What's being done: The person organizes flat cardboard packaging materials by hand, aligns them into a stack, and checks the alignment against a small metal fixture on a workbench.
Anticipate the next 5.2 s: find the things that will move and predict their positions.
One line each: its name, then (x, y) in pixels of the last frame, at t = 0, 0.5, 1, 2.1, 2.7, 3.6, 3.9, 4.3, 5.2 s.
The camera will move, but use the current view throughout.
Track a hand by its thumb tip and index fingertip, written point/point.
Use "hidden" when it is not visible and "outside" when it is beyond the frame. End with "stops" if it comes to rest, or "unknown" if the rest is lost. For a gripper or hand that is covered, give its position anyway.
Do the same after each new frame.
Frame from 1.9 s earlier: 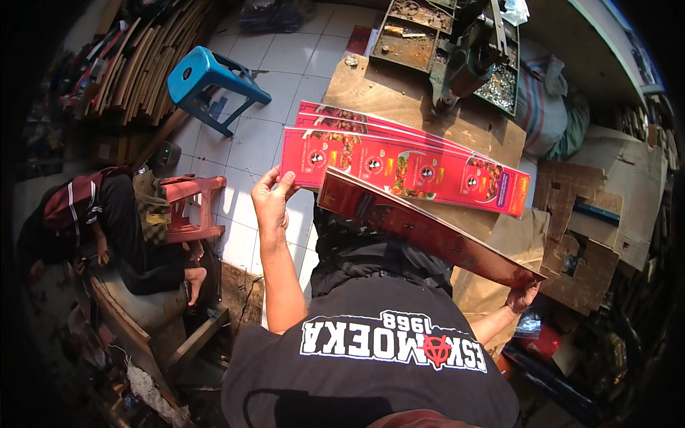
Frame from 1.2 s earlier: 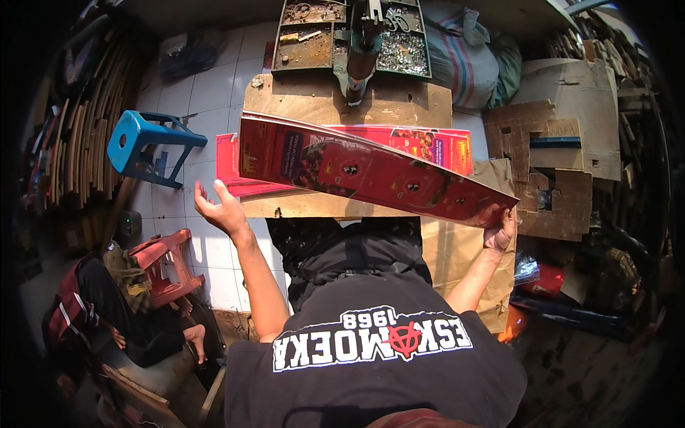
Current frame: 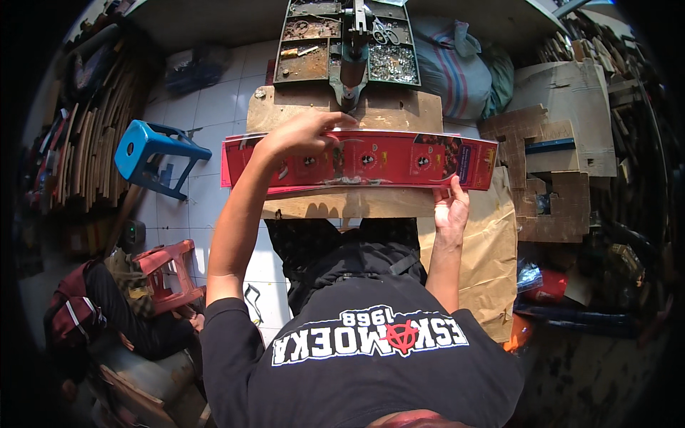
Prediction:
stack of long red printed cardboard strips: (348, 184) (356, 165) (368, 157) (334, 137) (358, 140) (346, 134) (344, 139) (342, 139) (435, 172)
left hand: (328, 150)/(350, 124) (258, 150)/(224, 147) (259, 163)/(247, 151) (211, 198)/(190, 166) (226, 166)/(226, 158) (211, 147)/(215, 150) (243, 128)/(231, 121) (220, 163)/(219, 162) (271, 147)/(259, 151)
right hand: (457, 178)/(456, 173) (451, 175)/(463, 183) (480, 157)/(480, 147) (332, 138)/(330, 130) (311, 161)/(295, 144) (478, 133)/(480, 121) (452, 137)/(457, 132) (453, 141)/(456, 136) (483, 178)/(487, 173)

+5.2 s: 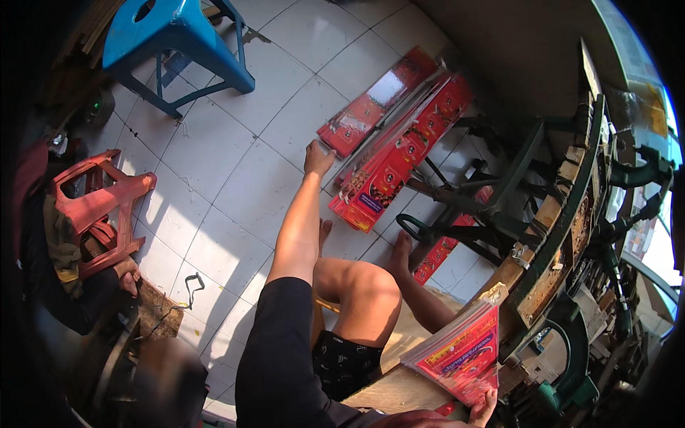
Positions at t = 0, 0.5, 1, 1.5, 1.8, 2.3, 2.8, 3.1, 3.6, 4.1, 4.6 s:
stack of long red printed cardboard strips: (466, 355) (490, 397) (494, 409) (472, 384) (439, 344) (451, 322) outside outside outside outside outside
bundle of long red printed cardboard strips: (377, 102) (377, 99) (378, 103) (387, 96) (390, 104) (348, 301) hidden outside outside outside outside
left hand: (334, 152)/(314, 139) (338, 153)/(323, 125) (339, 143)/(314, 125) (349, 146)/(339, 138) (346, 142)/(342, 135) (252, 275)/(247, 253) outside outside outside outside/(395, 420) outside/(372, 422)
right hand: (488, 389)/(491, 381) (487, 392)/(490, 385) (483, 402)/(486, 394) (479, 396)/(483, 387) (483, 393)/(489, 382) (488, 369)/(494, 360) outside/(488, 422) outside/(512, 426) outside/(497, 418) (437, 421)/(461, 407) (447, 381)/(488, 361)

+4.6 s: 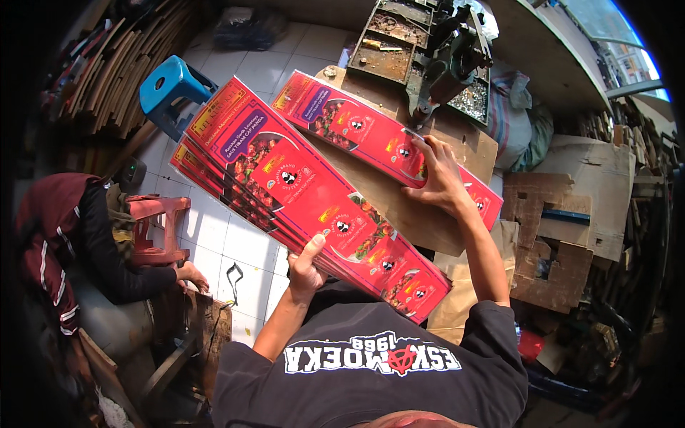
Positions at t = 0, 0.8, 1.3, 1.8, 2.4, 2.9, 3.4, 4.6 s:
stack of long red printed cardboard strips: (394, 148) (377, 164) stops
bundle of long red printed cardboard strips: (316, 203) (358, 176) (296, 212) (315, 185) (317, 204) (334, 186) (352, 177) (345, 174)
left hand: (319, 237)/(318, 210) (360, 220)/(356, 194) (300, 231)/(287, 207) (326, 210)/(314, 188) (311, 216)/(304, 192) (332, 201)/(332, 182) (339, 201)/(335, 181) (326, 197)/(328, 185)
right hand: (409, 189)/(418, 140) (422, 204)/(420, 192) (436, 149)/(430, 144) (387, 189)/(384, 177) (424, 137)/(418, 129) (384, 202)/(384, 189) (408, 185)/(405, 177) (407, 181)/(398, 177)

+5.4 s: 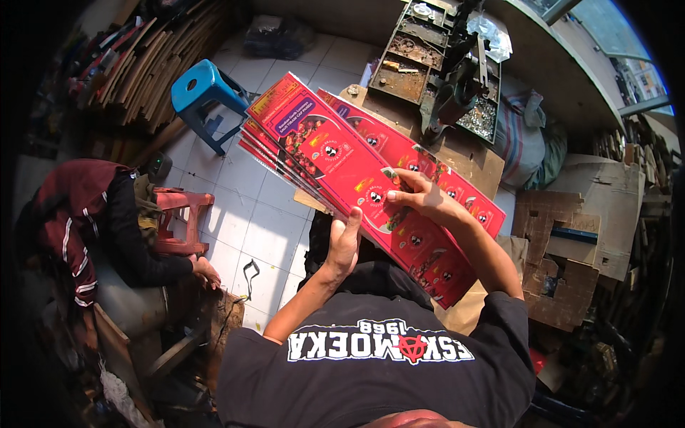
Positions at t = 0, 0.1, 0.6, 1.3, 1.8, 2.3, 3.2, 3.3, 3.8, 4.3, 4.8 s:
stack of long red printed cardboard strips: (417, 160) (417, 160) (417, 160) (390, 177) (390, 182) (406, 174) (427, 184) (413, 177) (436, 185) (440, 179) (413, 169)
bundle of long red printed cardboard strips: (362, 187) (376, 167) (396, 159) hidden hidden hidden hidden hidden hidden hidden hidden
left hand: (358, 208)/(364, 194) (377, 205)/(376, 192) (387, 201)/(388, 199) (385, 195)/(390, 190) (376, 189)/(394, 187) (279, 176)/(258, 163) (288, 134)/(294, 132) (284, 135)/(291, 133) (280, 133)/(285, 121) (274, 136)/(285, 115) (283, 141)/(278, 119)
right hand: (388, 196)/(380, 180) (410, 174)/(401, 160) (427, 163)/(433, 149) (409, 180)/(418, 165) (415, 192)/(419, 165) (421, 192)/(423, 166) (439, 186)/(457, 159) (493, 190)/(520, 182) (526, 211)/(528, 198) (537, 218)/(527, 198) (528, 209)/(525, 197)

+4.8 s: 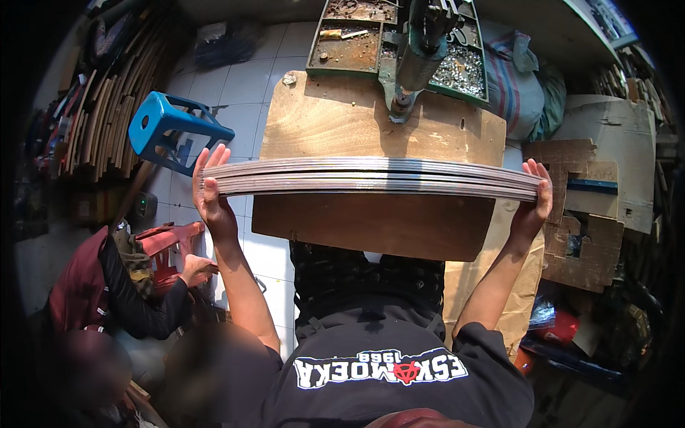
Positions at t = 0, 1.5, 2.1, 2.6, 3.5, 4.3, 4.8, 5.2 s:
stack of long red printed cardboard strips: (372, 178) (345, 188) (371, 184) (413, 190) (426, 194) stops
left hand: (209, 179)/(206, 149) (185, 221)/(210, 156) (197, 200)/(220, 169) (198, 185)/(212, 173) (185, 193)/(198, 177) stops
right hand: (547, 182)/(539, 164) (549, 194)/(542, 176) (557, 199)/(540, 184) (565, 208)/(557, 184) (550, 206)/(548, 198) (550, 198)/(552, 193) (550, 196)/(549, 189) (547, 205)/(548, 183)

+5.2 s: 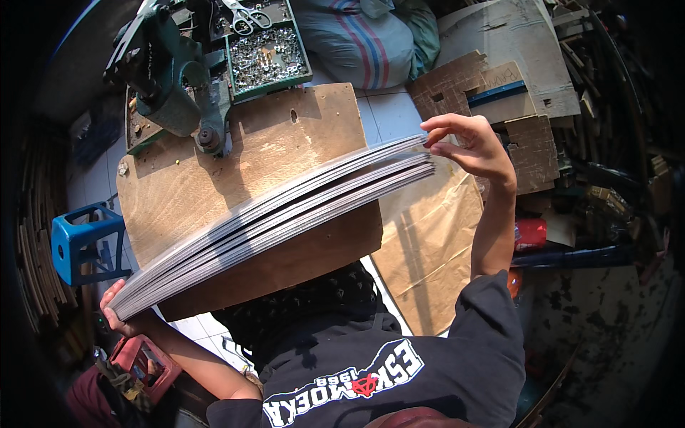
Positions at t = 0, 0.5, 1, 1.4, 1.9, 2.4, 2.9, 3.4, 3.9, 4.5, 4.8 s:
stack of long red printed cardboard strips: (274, 214) (274, 216) (273, 215) (273, 215) (273, 216) (273, 218) (265, 221) (242, 233) (226, 228) (208, 238) (205, 235)
left hand: (108, 312)/(108, 292) (108, 313)/(109, 292) (108, 310)/(109, 288) (108, 310)/(109, 287) (108, 312)/(109, 289) (109, 313)/(109, 290) (109, 311)/(110, 290) (114, 305)/(117, 285) (104, 299)/(99, 262) (107, 328)/(100, 264) (112, 310)/(102, 262)
right hand: (434, 150)/(424, 126) (432, 149)/(424, 129) (432, 148)/(424, 126) (437, 156)/(425, 129) (434, 153)/(428, 131) (440, 170)/(431, 131) (433, 151)/(437, 121) (455, 161)/(417, 130) (423, 126)/(410, 116) (450, 133)/(412, 120) (439, 123)/(415, 122)

